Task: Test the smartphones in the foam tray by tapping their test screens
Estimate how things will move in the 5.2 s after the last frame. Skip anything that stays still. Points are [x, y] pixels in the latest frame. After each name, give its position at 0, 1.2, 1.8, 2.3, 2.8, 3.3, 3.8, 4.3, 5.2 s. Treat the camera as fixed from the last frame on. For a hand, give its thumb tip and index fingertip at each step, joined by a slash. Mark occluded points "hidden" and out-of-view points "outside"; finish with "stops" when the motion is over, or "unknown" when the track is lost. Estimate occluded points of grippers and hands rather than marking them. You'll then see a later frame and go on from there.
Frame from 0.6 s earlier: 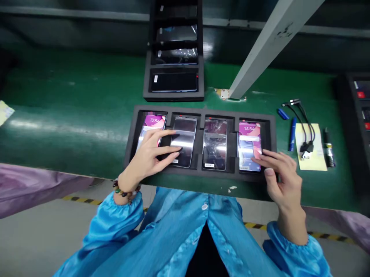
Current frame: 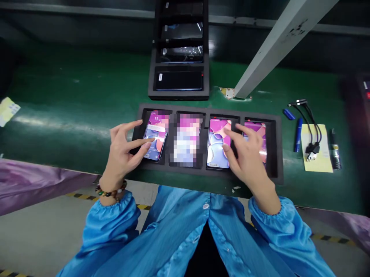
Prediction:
left hand: [149, 143]/[154, 140] [170, 137]/[171, 125] [179, 147]/[182, 141] [158, 142]/[160, 138] [180, 145]/[183, 137] [174, 144]/[178, 136] [176, 156]/[183, 151] [180, 162]/[187, 156] [155, 147]/[160, 139]
right hand: [218, 151]/[214, 136] [225, 155]/[217, 142] [285, 151]/[269, 140] [279, 152]/[265, 143] [278, 152]/[264, 141] [273, 151]/[265, 137] [279, 154]/[271, 138] stops

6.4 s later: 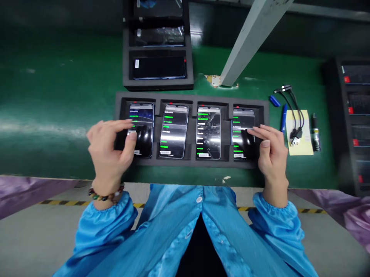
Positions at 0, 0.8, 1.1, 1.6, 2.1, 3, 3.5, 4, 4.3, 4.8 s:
left hand: [133, 133]/[131, 128] [136, 135]/[137, 131] [134, 136]/[138, 132] [126, 130]/[130, 129] [127, 130]/[131, 129] [125, 136]/[130, 130] [130, 140]/[136, 128] [113, 131]/[112, 120] [123, 133]/[116, 118] [126, 135]/[120, 117]
right hand: [265, 142]/[251, 131] [232, 148]/[222, 137] [220, 148]/[211, 139] [218, 152]/[208, 144] [219, 152]/[211, 141] [204, 153]/[195, 141] [182, 148]/[171, 136] [183, 147]/[172, 134] [183, 147]/[172, 134] [205, 137]/[198, 124]

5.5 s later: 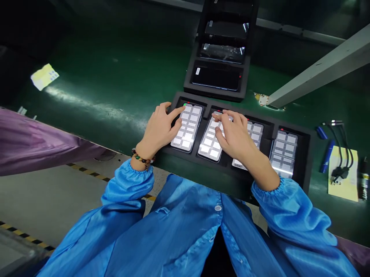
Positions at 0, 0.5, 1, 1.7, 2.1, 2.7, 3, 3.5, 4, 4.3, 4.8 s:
left hand: [179, 119]/[184, 107] [171, 143]/[176, 133] [168, 150]/[173, 146] [179, 157]/[187, 151] [164, 148]/[171, 145] [168, 150]/[174, 147] [182, 155]/[190, 152] [183, 144]/[194, 140] [189, 127]/[199, 121] [192, 120]/[201, 112] [182, 112]/[188, 106]
right hand: [219, 128]/[213, 122] [211, 157]/[202, 149] [210, 164]/[200, 159] [223, 169]/[212, 161] [212, 167]/[201, 160] [233, 171]/[223, 167] [233, 172]/[222, 165] [234, 158]/[224, 148] [236, 137]/[230, 127] [235, 131]/[230, 122] [218, 126]/[213, 118]

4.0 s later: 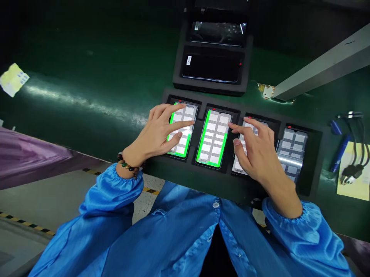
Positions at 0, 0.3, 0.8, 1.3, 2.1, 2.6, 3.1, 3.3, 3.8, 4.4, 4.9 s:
left hand: [182, 133]/[194, 124] [184, 124]/[195, 113] [173, 114]/[180, 106] [179, 115]/[185, 106] [188, 127]/[197, 120] [190, 127]/[198, 115] [192, 124]/[198, 110] [189, 125]/[196, 119] [188, 127]/[194, 114] [184, 121]/[188, 109] [178, 132]/[182, 120]
right hand: [236, 142]/[229, 129] [235, 135]/[229, 123] [215, 129]/[210, 120] [235, 129]/[229, 120] [234, 135]/[228, 128] [233, 133]/[227, 123] [237, 131]/[231, 118] [237, 131]/[231, 119] [236, 132]/[231, 120] [233, 131]/[226, 119] [226, 132]/[216, 124]

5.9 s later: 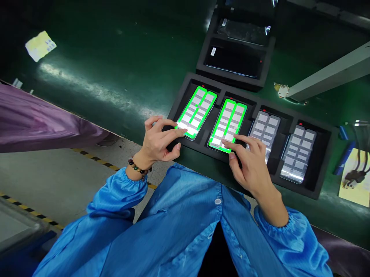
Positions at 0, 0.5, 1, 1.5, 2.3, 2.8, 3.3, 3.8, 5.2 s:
left hand: [179, 144]/[186, 134] [176, 131]/[181, 120] [191, 142]/[199, 133] [176, 124]/[181, 116] [187, 125]/[192, 119] [181, 115]/[186, 111] [178, 113]/[184, 109] [180, 112]/[185, 110] [190, 113]/[196, 108]
right hand: [232, 155]/[221, 144] [225, 148]/[212, 137] [247, 152]/[236, 144] [242, 153]/[230, 147] [253, 140]/[243, 132] [231, 134]/[219, 131] [249, 144]/[236, 138] [243, 137]/[231, 132] [253, 126]/[240, 126]

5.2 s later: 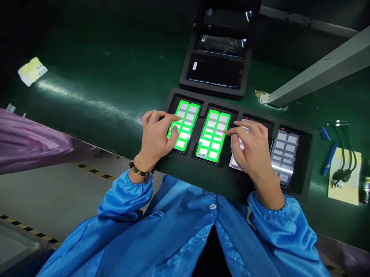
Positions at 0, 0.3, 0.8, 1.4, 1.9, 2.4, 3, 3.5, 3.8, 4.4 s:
left hand: [175, 127]/[181, 121] [184, 132]/[193, 124] [170, 122]/[177, 118] [176, 120]/[182, 112] [186, 124]/[194, 116] [168, 117]/[174, 109] [207, 129]/[215, 120] [209, 123]/[211, 117] [207, 122]/[206, 117] [206, 124]/[208, 119]
right hand: [235, 136]/[224, 136] [233, 138]/[224, 138] [218, 137]/[208, 132] [224, 125]/[213, 122] [222, 126]/[210, 124] [256, 134]/[244, 128] [252, 137]/[241, 129] [246, 174]/[233, 163] [247, 182]/[233, 173] [268, 175]/[257, 162]

